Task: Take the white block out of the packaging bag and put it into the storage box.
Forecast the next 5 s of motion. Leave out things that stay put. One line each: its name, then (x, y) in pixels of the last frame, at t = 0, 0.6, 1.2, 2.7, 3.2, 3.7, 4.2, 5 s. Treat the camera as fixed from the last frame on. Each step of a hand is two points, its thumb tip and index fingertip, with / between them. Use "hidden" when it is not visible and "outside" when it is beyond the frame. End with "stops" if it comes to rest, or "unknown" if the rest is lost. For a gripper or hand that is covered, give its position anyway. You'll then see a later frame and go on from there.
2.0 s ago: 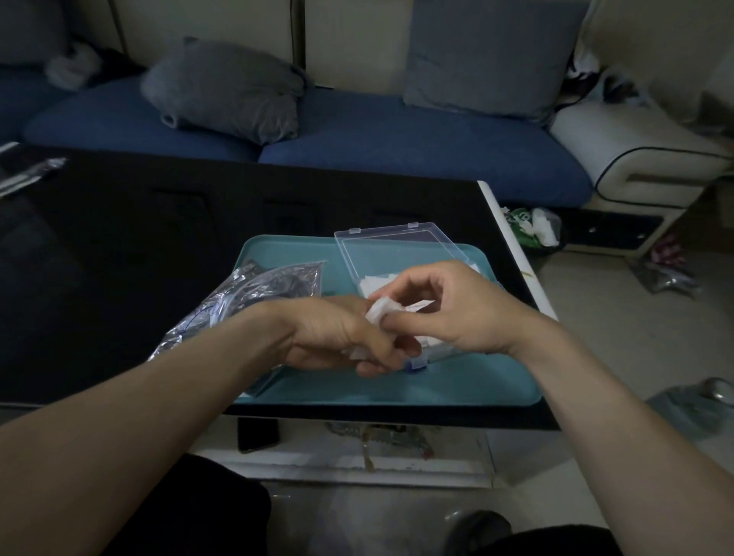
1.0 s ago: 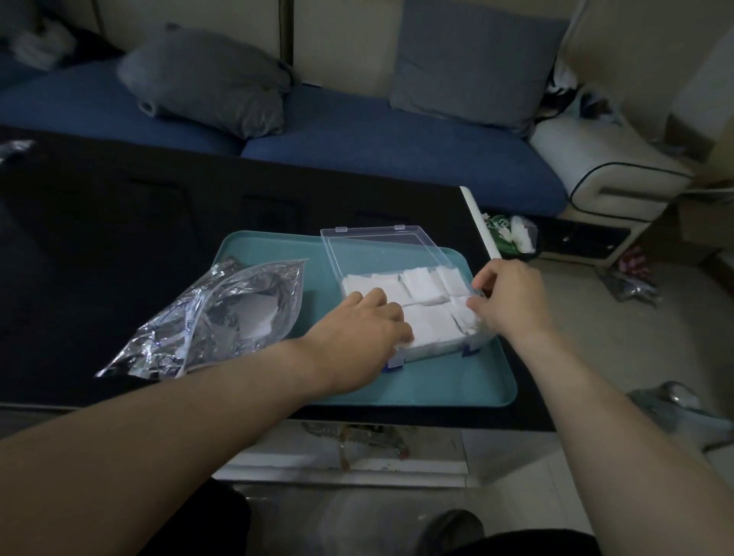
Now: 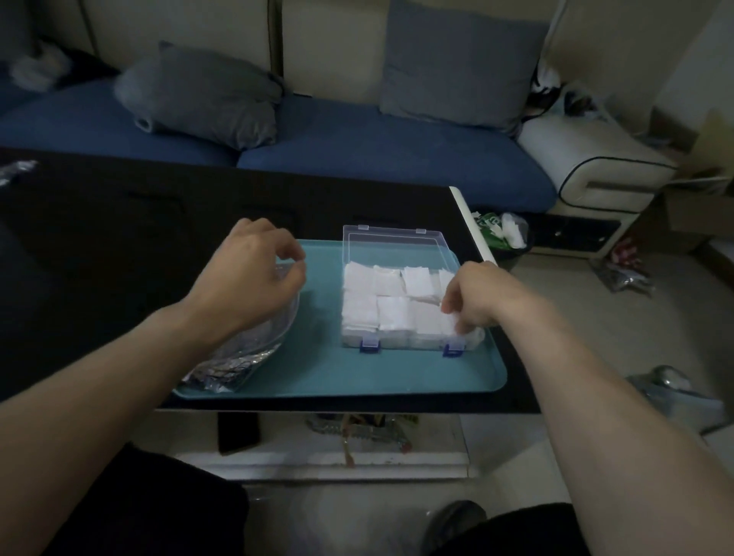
silver foil packaging bag: (241, 344) (204, 327) (184, 341) (174, 314) stops
stack of white square pads: (244, 314) (244, 314) (211, 343) (334, 260) (345, 287) (347, 267) (340, 240) (341, 237)
left hand: (302, 257)/(301, 250) (199, 300)/(186, 309) (172, 348)/(179, 336) (347, 273)/(343, 279) (350, 292)/(341, 302) (332, 243)/(354, 269) (344, 260)/(354, 246) (339, 260)/(343, 239)
right hand: (459, 329)/(443, 307) (275, 325)/(258, 334) (222, 356)/(245, 331) (334, 298)/(325, 263) (380, 232)/(379, 243) (363, 267)/(366, 261) (350, 239)/(364, 251) (364, 242)/(387, 235)

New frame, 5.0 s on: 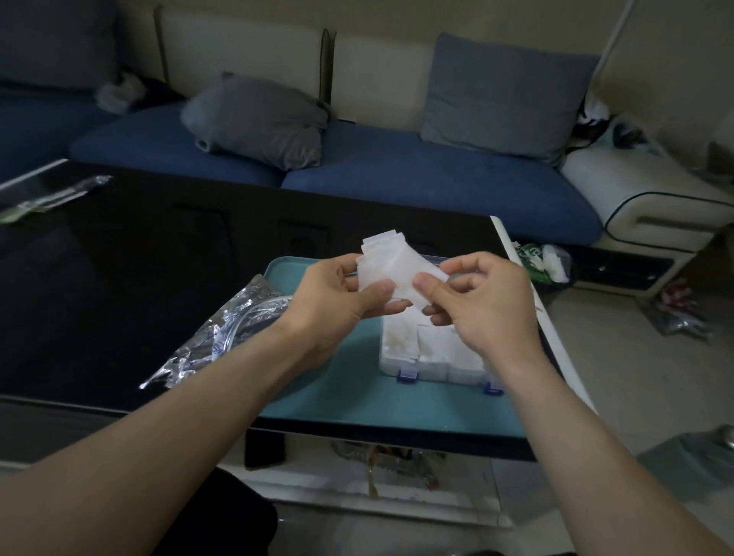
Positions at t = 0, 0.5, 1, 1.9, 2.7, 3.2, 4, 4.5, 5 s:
stack of white square pads: (393, 268) (412, 292) (402, 293) (378, 291) (398, 305) (380, 322) (379, 322) (391, 339) (478, 302)
left hand: (389, 290)/(394, 270) (413, 327)/(420, 300) (384, 280)/(398, 297) (358, 295)/(372, 290) (412, 300)/(390, 314) (425, 315)/(430, 302) (415, 329)/(423, 315) (412, 371)/(410, 365) (441, 361)/(428, 318)
right hand: (416, 275)/(440, 269) (414, 306)/(428, 290) (419, 300)/(439, 290) (388, 304)/(401, 288) (362, 349)/(377, 261) (358, 355)/(369, 256) (351, 360)/(364, 251) (391, 374)/(377, 323) (491, 304)/(493, 291)

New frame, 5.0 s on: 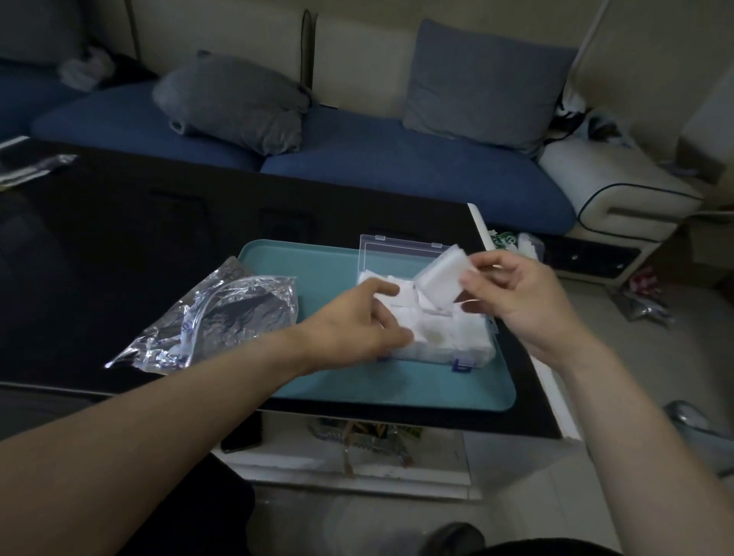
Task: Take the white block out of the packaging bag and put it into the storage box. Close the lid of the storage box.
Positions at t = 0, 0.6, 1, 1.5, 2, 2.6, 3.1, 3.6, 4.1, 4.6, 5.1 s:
silver foil packaging bag: (216, 318) (216, 318) (216, 318) (222, 318) (211, 273) (277, 277) (275, 294) (296, 344) (328, 325) (327, 367) (319, 300)
stack of white square pads: (444, 279) (462, 325) stops
left hand: (409, 336)/(398, 296) (405, 342)/(418, 328) (377, 287)/(384, 290) (192, 349)/(177, 315) (141, 257)/(155, 257) (235, 255)/(237, 255) (205, 233)/(206, 246) (242, 252)/(250, 251) (282, 284)/(267, 288) (288, 312)/(284, 300) (258, 255)/(251, 263)
right hand: (458, 282)/(460, 269) (448, 308)/(440, 302) (435, 331)/(425, 317) (243, 375)/(231, 349) (222, 320)/(219, 318) (322, 251)/(337, 257) (335, 319)/(339, 287) (382, 247)/(374, 257) (394, 289)/(402, 280) (354, 282)/(362, 260) (372, 281)/(394, 263)

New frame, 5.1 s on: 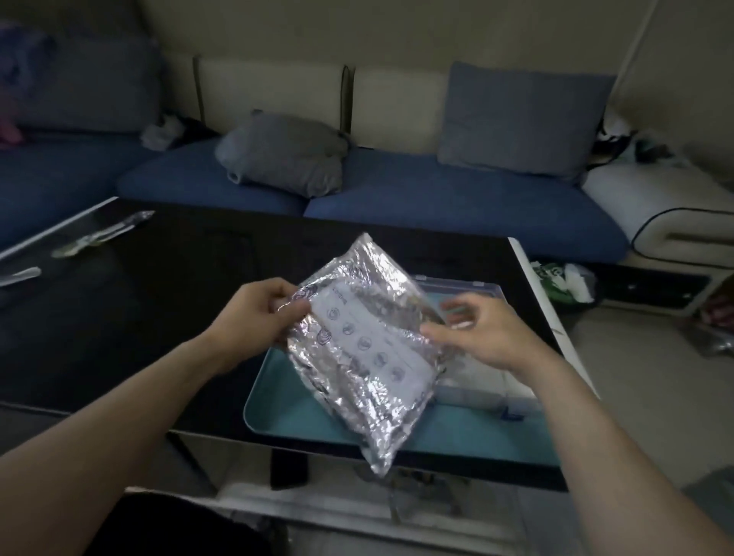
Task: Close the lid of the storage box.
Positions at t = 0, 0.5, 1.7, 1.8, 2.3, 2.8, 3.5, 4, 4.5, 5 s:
clear plastic storage box with hinged lid: (476, 361) (476, 361) (452, 351) (451, 352) (453, 374) (454, 359) (455, 348) (476, 343) (478, 337) (472, 314)
silver foil packaging bag: (365, 344) (364, 253) (400, 257) stops
left hand: (310, 304)/(304, 311) (314, 248)/(312, 257) (373, 248)/(374, 269) (378, 256)/(391, 297) (388, 366)/(377, 359) (379, 373)/(394, 368) (395, 360)/(399, 348) (410, 372)/(414, 331) (428, 353)/(424, 317) (437, 338)/(417, 308)
right hand: (416, 328)/(436, 308) (481, 262)/(499, 253) (483, 328)/(493, 309) (498, 328)/(494, 303) (514, 397)/(517, 365) (508, 382)/(527, 364) (508, 404)/(503, 362) (503, 388)/(527, 338) (518, 361)/(529, 334) (506, 341)/(520, 327)

